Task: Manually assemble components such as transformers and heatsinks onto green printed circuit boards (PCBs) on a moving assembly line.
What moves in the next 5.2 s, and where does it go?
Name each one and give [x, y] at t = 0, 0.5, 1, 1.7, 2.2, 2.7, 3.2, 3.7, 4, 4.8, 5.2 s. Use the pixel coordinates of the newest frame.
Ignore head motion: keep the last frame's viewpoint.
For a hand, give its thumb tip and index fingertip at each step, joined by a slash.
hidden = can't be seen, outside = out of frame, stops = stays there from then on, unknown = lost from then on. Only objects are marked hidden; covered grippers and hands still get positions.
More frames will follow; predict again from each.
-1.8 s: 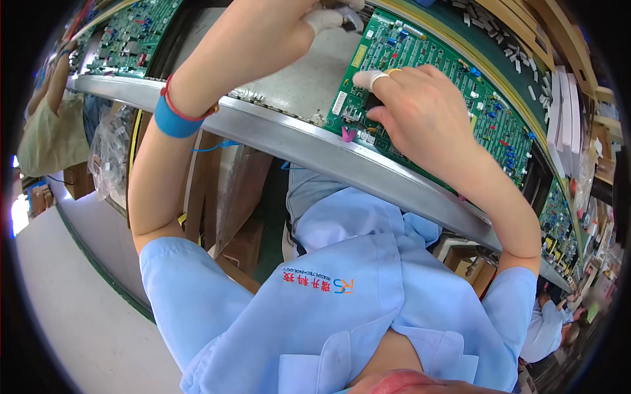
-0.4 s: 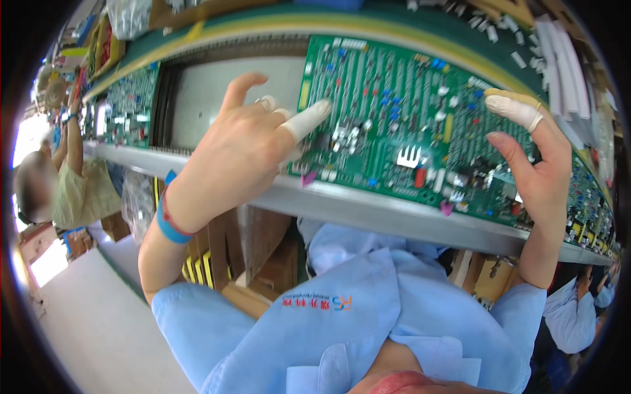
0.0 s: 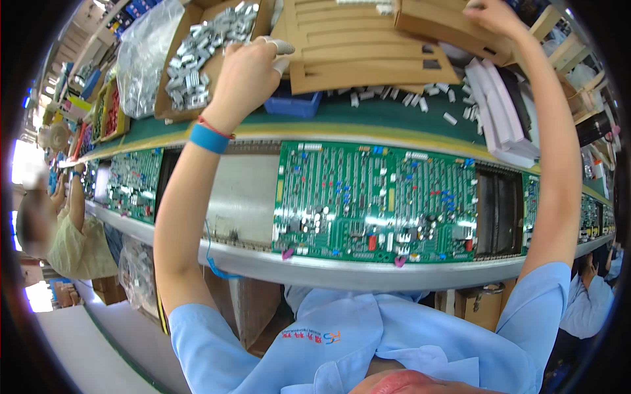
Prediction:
black cylindrical capacitor: hidden hidden [442, 0] [480, 116] [424, 244] [416, 242] [417, 242] hidden hidden hidden [418, 236]
black cylindrical capacitor: hidden hidden hidden hidden hidden hidden hidden [490, 248] [492, 252] [486, 256] [474, 251]
white plastic connector: hidden outside [341, 5] [360, 69] [381, 180] [390, 206] [394, 215] [425, 251] [426, 251] stops
white plastic connector: hidden hidden hidden hidden [356, 180] [365, 201] [367, 207] hidden hidden hidden hidden
left hand: [281, 61]/[286, 51] [336, 4]/outside [335, 5]/outside [337, 0]/outside [383, 192]/[375, 180] [387, 213]/[375, 208] [385, 224]/[384, 210] [433, 253]/[434, 239] [430, 252]/[430, 238] [420, 249]/[416, 243] [405, 228]/[409, 215]
right hand: [464, 12]/[469, 10] [390, 6]/[386, 2] outside [498, 121]/[480, 109] [431, 253]/[434, 241] [430, 251]/[428, 242] [421, 252]/[429, 241] [489, 254]/[482, 234] [491, 260]/[489, 230] [481, 264]/[488, 231] [475, 251]/[473, 233]

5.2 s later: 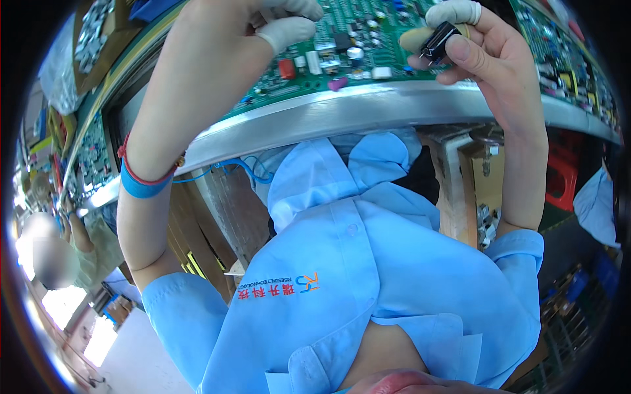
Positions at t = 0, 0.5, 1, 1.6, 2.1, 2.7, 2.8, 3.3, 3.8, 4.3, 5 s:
black cylindrical capacitor: [440, 41] [209, 77] [207, 105] hidden hidden hidden hidden hidden hidden hidden [209, 100]
white plastic connector: hidden [144, 103] [150, 102] hidden hidden hidden hidden hidden hidden [234, 109] [234, 109]
finned aluminium heatsink: hidden hidden hidden hidden hidden hidden hidden hidden hidden [466, 24] [401, 53]
left hand: [299, 30]/[306, 16] [144, 111]/[145, 90] [149, 117]/[143, 97] [222, 103]/[216, 91] [224, 111]/[216, 99] [179, 76]/[175, 45] [191, 60]/[191, 27] [220, 73]/[217, 41] [141, 218]/[136, 215] [192, 257]/[186, 253] [192, 261]/[186, 254]
right hand: [436, 33]/[430, 19] [226, 84]/[219, 61] [226, 103]/[215, 94] [274, 85]/[247, 57] [332, 72]/[312, 46] [527, 203]/[533, 204] [507, 212]/[510, 211] [500, 198]/[503, 196] [571, 120]/[574, 112] [482, 41]/outside [423, 64]/[409, 35]

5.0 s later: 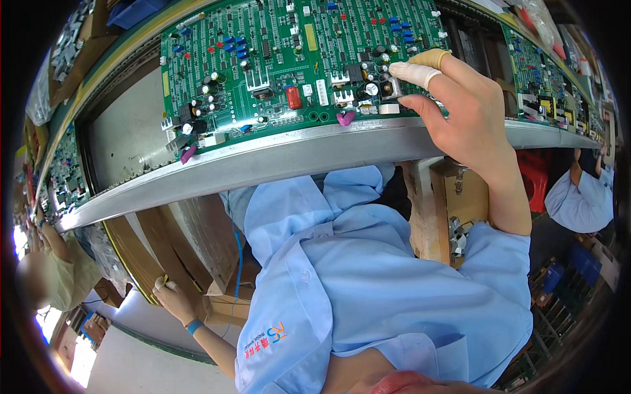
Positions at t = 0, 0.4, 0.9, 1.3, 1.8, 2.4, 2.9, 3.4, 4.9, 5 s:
yellow and black transformer: [161, 284] [122, 281] [164, 166] [304, 102] [400, 55] [414, 61] [413, 63] [411, 65] [415, 69] [416, 72]
cardboard box of heatsinks: [461, 207] [461, 207] [461, 207] [461, 207] [461, 207] [458, 202] [469, 203] [477, 192] stops
left hand: [168, 284]/[161, 277] [117, 282]/[112, 271] [117, 140]/[154, 97] [309, 182]/[277, 37] [389, 86]/[405, 26] [409, 87]/[427, 36] [407, 86]/[426, 43] [404, 88]/[422, 44] [405, 92]/[428, 47] [404, 92]/[430, 48]
right hand: [411, 100]/[402, 72] [408, 98]/[401, 76] [410, 99]/[396, 77] [410, 100]/[401, 83] [530, 192]/[540, 187] [473, 250]/[472, 252] [491, 258]/[494, 255] [479, 208]/[485, 205] [474, 188]/[483, 192] [474, 188]/[483, 191]

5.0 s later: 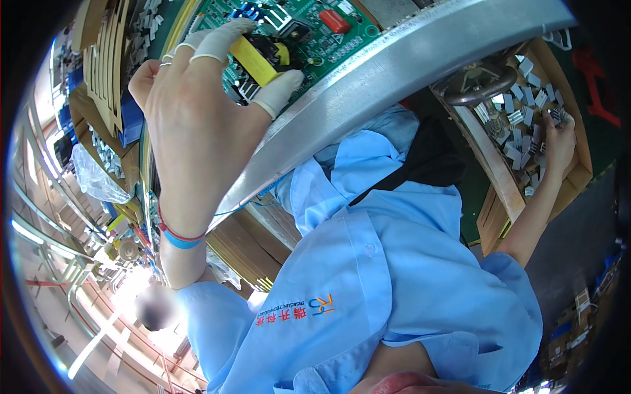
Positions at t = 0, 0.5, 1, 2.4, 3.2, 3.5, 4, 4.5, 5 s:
finned aluminium heatsink: [556, 115] [551, 115] [552, 114] [550, 111] [548, 112] [548, 112] [552, 118] [557, 123] [602, 119]
yellow and black transformer: [261, 59] [264, 63] [260, 63] [272, 60] [259, 51] [259, 46] [277, 44] [288, 42] [288, 42]
left hand: [275, 83]/[247, 27] [278, 82]/[253, 31] [277, 80]/[257, 31] [302, 79]/[278, 24] [289, 82]/[259, 27] [292, 76]/[260, 19] [297, 76]/[274, 16] [220, 101]/[167, 53] [177, 187]/[142, 174]
right hand: [547, 112]/[561, 114] [544, 113]/[552, 111] [540, 113]/[549, 118] [539, 110]/[549, 112] [535, 110]/[548, 115] [535, 110]/[546, 116] [537, 117]/[550, 119] [545, 124]/[555, 127] unknown

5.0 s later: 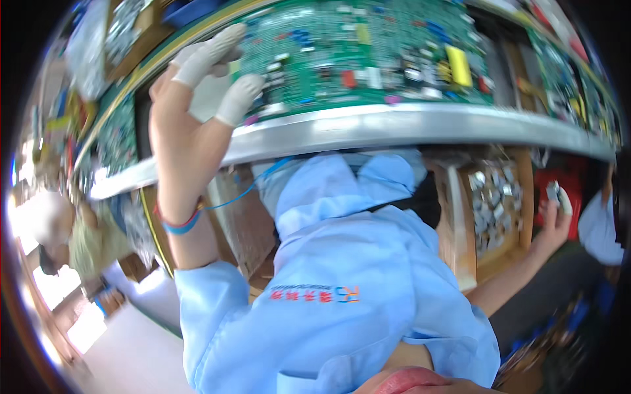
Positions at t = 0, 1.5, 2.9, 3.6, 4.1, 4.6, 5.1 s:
green circuit board: [301, 59] [287, 52] [306, 62] stops
green circuit board: [429, 54] [392, 45] [420, 40] stops
finned aluminium heatsink: [554, 192] hidden [191, 69] hidden hidden hidden hidden
yellow and black transformer: hidden hidden [123, 246] [273, 70] [299, 77] [302, 80] [310, 85]
left hand: [255, 86]/[238, 36] [176, 250]/[173, 247] [118, 251]/[120, 240] [285, 106]/[261, 17] [292, 106]/[304, 16] [292, 104]/[309, 25] [296, 103]/[318, 25]
right hand: [551, 200]/[557, 189] [292, 44]/[256, 37] [265, 157]/[213, 117] outside outside outside outside

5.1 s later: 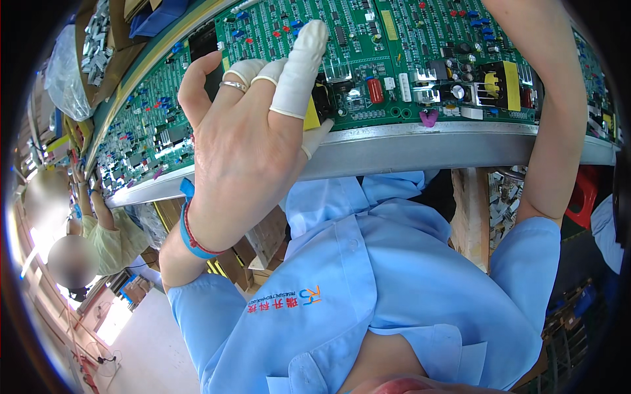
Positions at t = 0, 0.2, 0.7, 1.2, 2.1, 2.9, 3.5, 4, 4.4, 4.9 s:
green circuit board: [320, 57] [320, 57] [320, 57] [302, 34] [414, 14] [527, 36] [546, 57] stops
green circuit board: [458, 49] [458, 49] [458, 49] [410, 20] [579, 73] hidden hidden hidden hidden hidden
green circuit board: [163, 116] [163, 116] [163, 116] [171, 116] [193, 102] [340, 50] [333, 47] stops
green circuit board: [120, 146] [120, 146] [120, 146] [120, 146] [117, 149] [204, 94] [195, 107] stops
left hand: [304, 118]/[322, 29] [302, 116]/[327, 33] [314, 110]/[324, 22] [151, 145]/[110, 129] [139, 123]/[129, 114] [216, 79]/[205, 46] [201, 24]/outside outside outside outside

